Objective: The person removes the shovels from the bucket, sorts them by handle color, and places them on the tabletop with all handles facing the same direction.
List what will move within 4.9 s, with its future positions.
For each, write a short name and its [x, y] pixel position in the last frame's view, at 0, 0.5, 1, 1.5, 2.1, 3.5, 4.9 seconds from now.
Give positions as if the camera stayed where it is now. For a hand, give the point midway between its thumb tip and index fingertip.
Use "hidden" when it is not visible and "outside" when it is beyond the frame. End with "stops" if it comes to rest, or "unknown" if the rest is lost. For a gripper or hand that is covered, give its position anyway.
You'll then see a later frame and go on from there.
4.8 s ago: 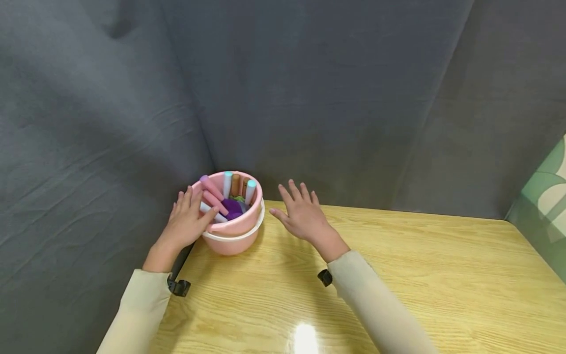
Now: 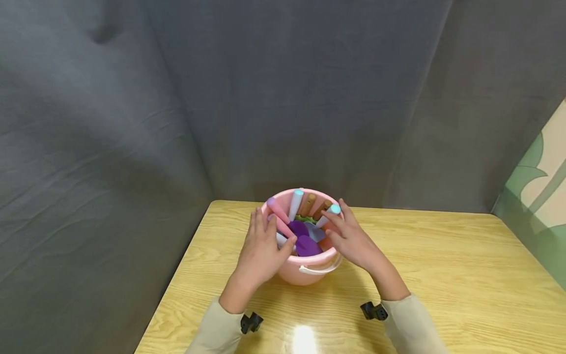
pink plastic bucket: [302, 238] [310, 239] [318, 240] stops
light blue toy shovel: [324, 221] [338, 224] [338, 224] [338, 224] [338, 224] [342, 225] [350, 222]
light blue toy shovel: [294, 206] [311, 210] stops
left hand: [290, 226] [300, 227] [305, 228] stops
right hand: [331, 222] [341, 224] [348, 226] [349, 228] [357, 218] [357, 215] [359, 195]

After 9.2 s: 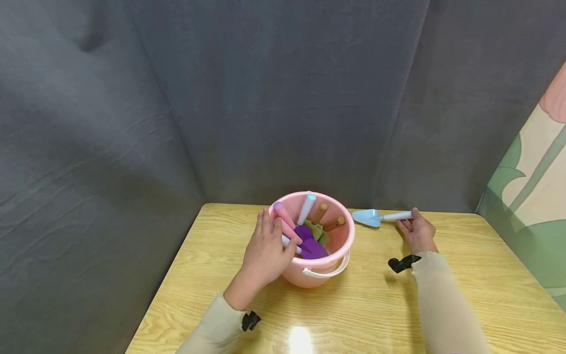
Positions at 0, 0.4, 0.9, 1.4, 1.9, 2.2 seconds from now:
right hand: [419, 209] [420, 213] [424, 214] [430, 200] [419, 177] [408, 171]

